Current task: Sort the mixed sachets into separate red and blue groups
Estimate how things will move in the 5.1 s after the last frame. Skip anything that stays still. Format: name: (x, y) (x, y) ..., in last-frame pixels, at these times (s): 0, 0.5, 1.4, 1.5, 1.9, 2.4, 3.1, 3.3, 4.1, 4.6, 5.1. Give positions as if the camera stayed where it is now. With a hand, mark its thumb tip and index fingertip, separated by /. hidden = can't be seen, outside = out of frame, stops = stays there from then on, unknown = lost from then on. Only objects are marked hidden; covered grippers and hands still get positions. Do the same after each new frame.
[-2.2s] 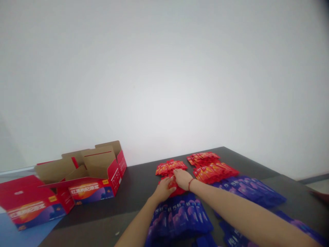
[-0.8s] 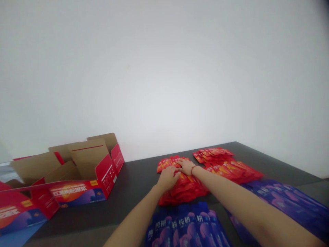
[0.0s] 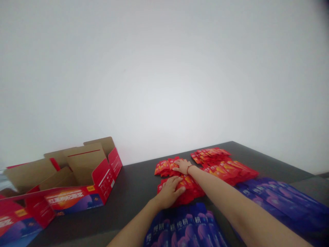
left hand: (184, 187)/(184, 179) (166, 177)/(162, 165) (173, 173)/(166, 163) (173, 173)/(166, 162) (173, 173)/(165, 163) (170, 201)/(172, 187) (170, 204)/(170, 190) (175, 200)/(172, 186) (177, 196)/(175, 185) (176, 193)/(173, 181) (212, 240)/(215, 226)
right hand: (172, 169)/(173, 164) (175, 173)/(173, 162) (182, 169)/(177, 159) (185, 170)/(178, 159) (185, 171)/(177, 160) (178, 194)/(173, 181) (182, 187)/(181, 187) (184, 195)/(183, 185) (182, 196)/(181, 187) (258, 199)/(240, 182) (276, 191)/(268, 191)

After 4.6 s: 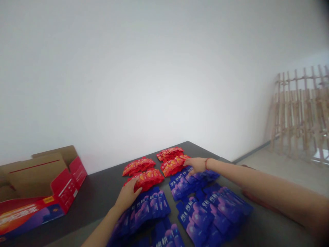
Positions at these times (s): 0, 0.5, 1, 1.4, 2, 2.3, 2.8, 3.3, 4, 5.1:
bunch of blue sachets: (212, 213) (212, 213) (212, 213) (218, 213) (206, 216) (207, 217) (210, 213) (207, 216) (210, 212) (212, 210)
left hand: (140, 187)/(139, 179) (157, 206)/(161, 198) (158, 230)/(163, 205) outside (200, 245)/(192, 207) outside/(203, 212) outside/(222, 220) outside/(202, 210) outside/(207, 207) (212, 245)/(203, 205)
right hand: (189, 177)/(182, 169) (197, 169)/(195, 171) (160, 233)/(152, 225) (190, 234)/(176, 220) (211, 226)/(199, 214) (218, 204)/(208, 191) (226, 223)/(213, 201) (219, 216)/(207, 193) (224, 222)/(208, 195) (229, 234)/(206, 203)

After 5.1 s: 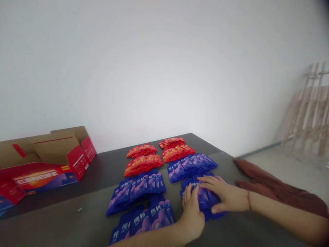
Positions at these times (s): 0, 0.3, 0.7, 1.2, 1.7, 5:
left hand: (199, 220)/(197, 189) (198, 224)/(194, 190) (191, 217)/(187, 190) (194, 220)/(192, 193) (185, 213)/(189, 192) (137, 161)/(135, 152)
right hand: (215, 214)/(199, 187) (218, 215)/(200, 195) (213, 220)/(194, 194) (215, 221)/(198, 209) (200, 205)/(193, 207) (147, 158)/(146, 150)

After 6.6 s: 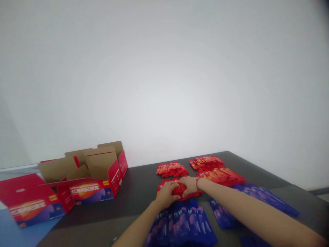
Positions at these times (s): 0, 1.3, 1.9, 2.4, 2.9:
left hand: (180, 198)/(180, 186) (167, 224)/(167, 206) outside outside outside
right hand: (184, 199)/(177, 184) (191, 235)/(180, 208) outside outside outside

